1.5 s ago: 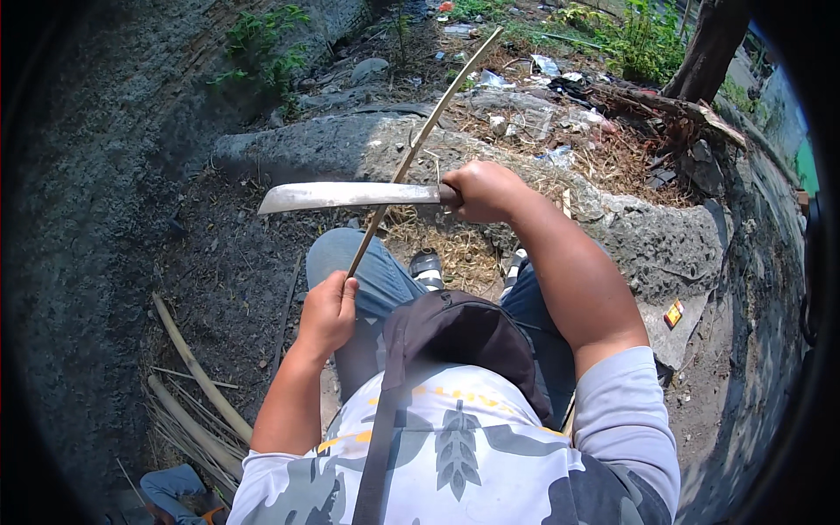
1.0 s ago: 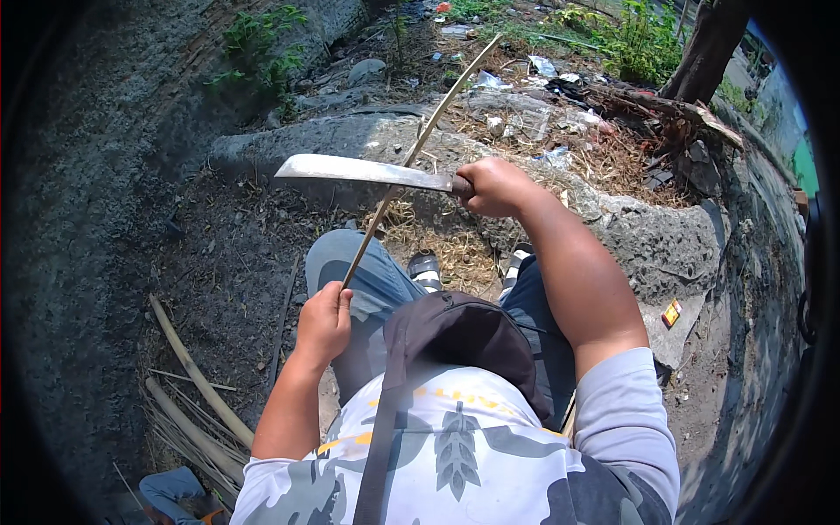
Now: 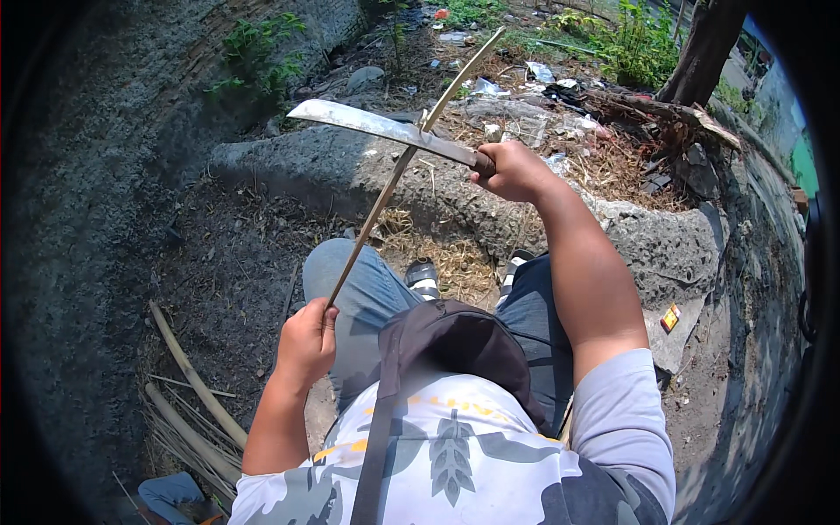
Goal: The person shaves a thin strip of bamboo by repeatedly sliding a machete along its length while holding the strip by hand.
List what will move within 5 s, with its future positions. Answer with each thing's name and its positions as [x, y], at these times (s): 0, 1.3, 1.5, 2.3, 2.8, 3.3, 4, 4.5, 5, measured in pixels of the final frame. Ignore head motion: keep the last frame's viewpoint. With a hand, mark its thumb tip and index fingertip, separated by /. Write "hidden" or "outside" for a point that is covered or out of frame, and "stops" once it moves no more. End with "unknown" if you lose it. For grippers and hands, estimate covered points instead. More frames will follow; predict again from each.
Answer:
machete with a dark handle: [399, 131] [499, 67] [508, 63] [405, 129] [473, 88] [381, 156] [459, 96] [371, 189] [346, 229]
thin bamboo strip: [396, 173] [352, 179] [347, 182] [354, 203] [388, 209] [397, 179] [425, 196] [411, 182] [401, 166]
left hand: [331, 310]/[330, 308] [307, 324]/[318, 336] [303, 325]/[315, 337] [307, 344]/[309, 350] [310, 355]/[312, 362] [353, 318]/[351, 323] [350, 338]/[348, 348] [341, 337]/[340, 349] [343, 305]/[346, 321]
right hand: [471, 181]/[480, 174] [504, 141]/[522, 145] [508, 141]/[527, 147] [475, 179]/[491, 170] [499, 164]/[510, 161] [461, 199]/[468, 186] [499, 167]/[506, 163] [473, 208]/[465, 198] [444, 221]/[434, 211]

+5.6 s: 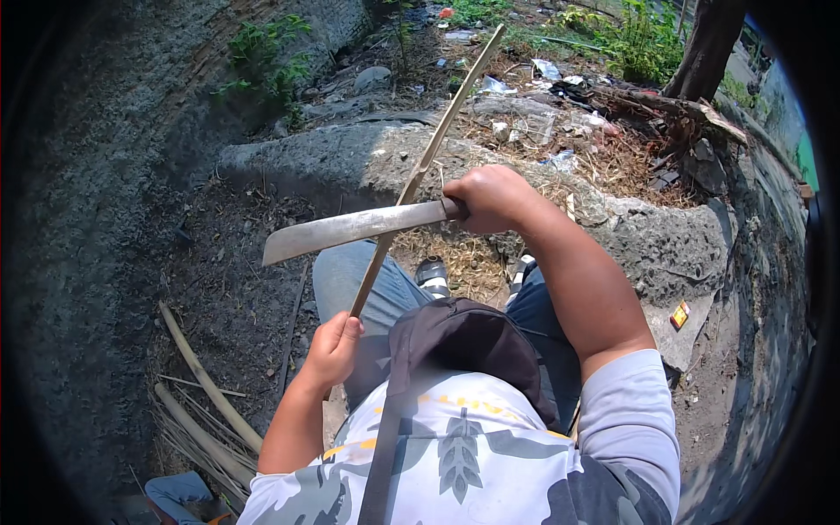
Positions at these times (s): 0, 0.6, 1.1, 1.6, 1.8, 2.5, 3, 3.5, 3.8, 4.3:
machete with a dark handle: [370, 222] [376, 202] [370, 231] [366, 225] [406, 129] [407, 149] [368, 209] [390, 183] [433, 110] [396, 200]
thin bamboo strip: [417, 176] [421, 171] [415, 172] [416, 165] [417, 169] [421, 183] [415, 188] [412, 200] [405, 190] [408, 203]
left hand: [354, 318]/[359, 333] [362, 307]/[363, 321] [362, 311]/[364, 323] [365, 305]/[367, 316] [356, 320]/[357, 332] [359, 324]/[361, 334] [350, 329]/[349, 333] [346, 332]/[344, 337] [327, 347]/[327, 350] [322, 353]/[323, 356]
right hand: [472, 216]/[462, 206] [477, 204]/[465, 196] [467, 221]/[454, 211] [468, 222]/[457, 212] [493, 173]/[487, 165] [494, 183]/[490, 175] [469, 220]/[458, 212] [484, 204]/[477, 198] [517, 170]/[508, 161] [495, 206]/[490, 194]

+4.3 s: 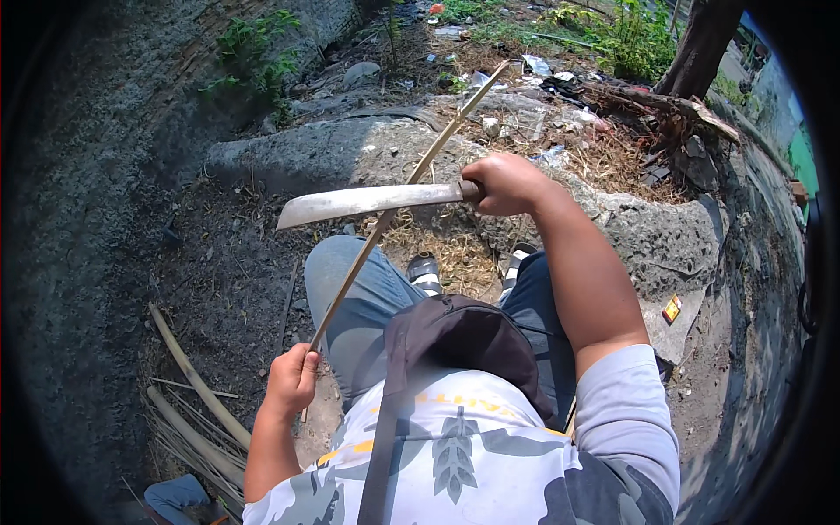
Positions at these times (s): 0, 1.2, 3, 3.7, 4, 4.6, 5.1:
machete with a dark handle: [386, 198] [391, 191] [424, 169] [426, 157] [441, 138] [468, 113] [486, 107]
thin bamboo strip: [398, 201] [378, 204] [396, 216] [395, 213] [403, 206] stops
left hand: [315, 355]/[316, 358] [307, 353]/[305, 357] [324, 360]/[319, 368] [323, 356]/[318, 363] [326, 351]/[321, 359] [324, 345]/[317, 357] [325, 339]/[317, 353]
right hand: [486, 202]/[480, 191] [488, 193]/[480, 183] [502, 176]/[508, 158] [509, 174]/[510, 166] [519, 179]/[515, 169] [531, 168]/[530, 159] [544, 162]/[541, 153]

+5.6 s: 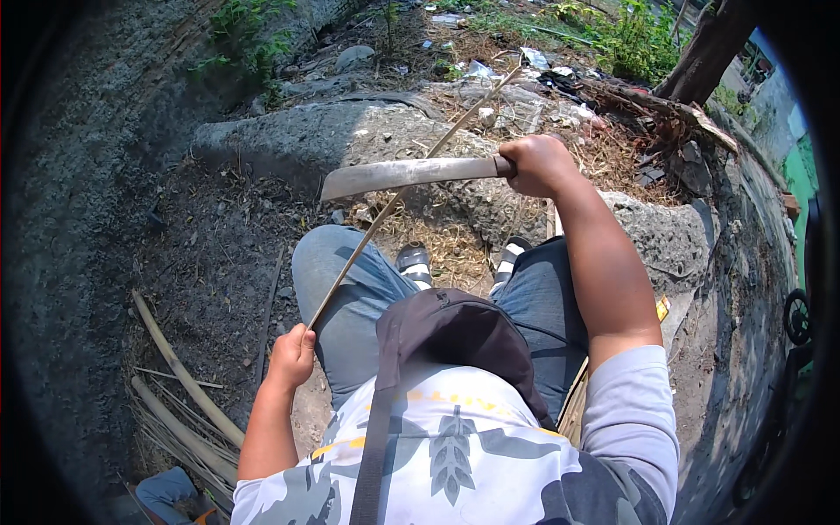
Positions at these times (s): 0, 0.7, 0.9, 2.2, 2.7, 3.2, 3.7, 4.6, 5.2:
machete with a dark handle: [423, 171] [446, 131] [526, 99] [489, 102] [440, 150] [472, 139] [521, 117] [467, 133] [532, 68]
thin bamboo strip: [400, 194] [402, 195] [408, 207] [407, 192] [407, 197] [414, 211] [417, 218] [398, 174] [337, 159]
left hand: [313, 330]/[303, 345] [317, 326]/[306, 342] [324, 325]/[308, 340] [310, 320]/[306, 338] [308, 319]/[302, 338] [311, 313]/[304, 334] [317, 316]/[303, 332] [310, 313]/[302, 331] [296, 306]/[306, 329]
right hand: [518, 174]/[513, 166] [528, 174]/[525, 162] [549, 172]/[553, 166] [543, 169]/[544, 160] [526, 181]/[514, 171] [540, 184]/[538, 177] [558, 172]/[563, 164] [535, 173]/[532, 164] [546, 150]/[552, 147]

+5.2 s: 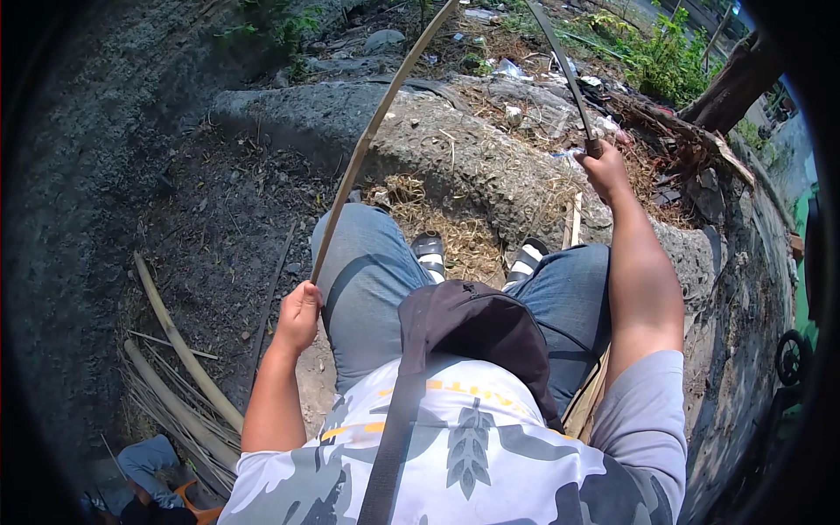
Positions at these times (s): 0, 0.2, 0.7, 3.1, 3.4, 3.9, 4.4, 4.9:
machete with a dark handle: [568, 72] [560, 59] [509, 72] [472, 103] [478, 95] [442, 110] [415, 145] [407, 172]
thin bamboo strip: [366, 138] [399, 136] [493, 176] [456, 204] [466, 194] [442, 123] [436, 99] [454, 110]
left hand: [309, 284]/[316, 308] [324, 267]/[328, 289] [371, 293]/[355, 304] unknown
right hand: [574, 155]/[579, 153] [538, 120]/[543, 116] [514, 166]/[505, 157] [500, 183]/[497, 174] [501, 179]/[498, 170] [499, 176]/[509, 147] [502, 185]/[514, 175] [507, 189]/[510, 183]

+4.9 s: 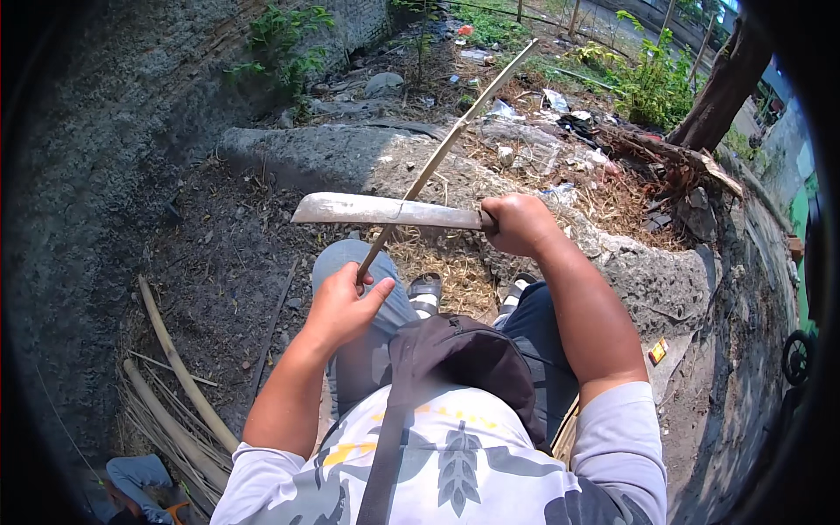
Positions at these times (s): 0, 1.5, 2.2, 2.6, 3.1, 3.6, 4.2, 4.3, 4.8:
machete with a dark handle: [399, 213] [419, 200] [502, 125] [397, 228] [407, 202] [429, 173] [434, 181] [424, 181] [434, 141]
thin bamboo strip: [440, 154] [440, 181] [441, 195] [452, 191] [453, 177] [454, 179] [461, 193] [457, 189] [466, 170]
left hand: [394, 284]/[366, 286] [368, 315]/[350, 324] [357, 328]/[346, 342] [374, 327]/[371, 342] [391, 324]/[385, 334] [378, 314]/[373, 342] [376, 312]/[371, 338] [371, 315]/[368, 343] [381, 304]/[378, 332]
right hand: [492, 225]/[494, 220] [500, 222]/[510, 212] [535, 193]/[537, 188] [493, 223]/[494, 215] [496, 223]/[499, 215] [513, 215]/[511, 206] [515, 213]/[515, 205] [510, 216]/[511, 207] [497, 214]/[506, 208]

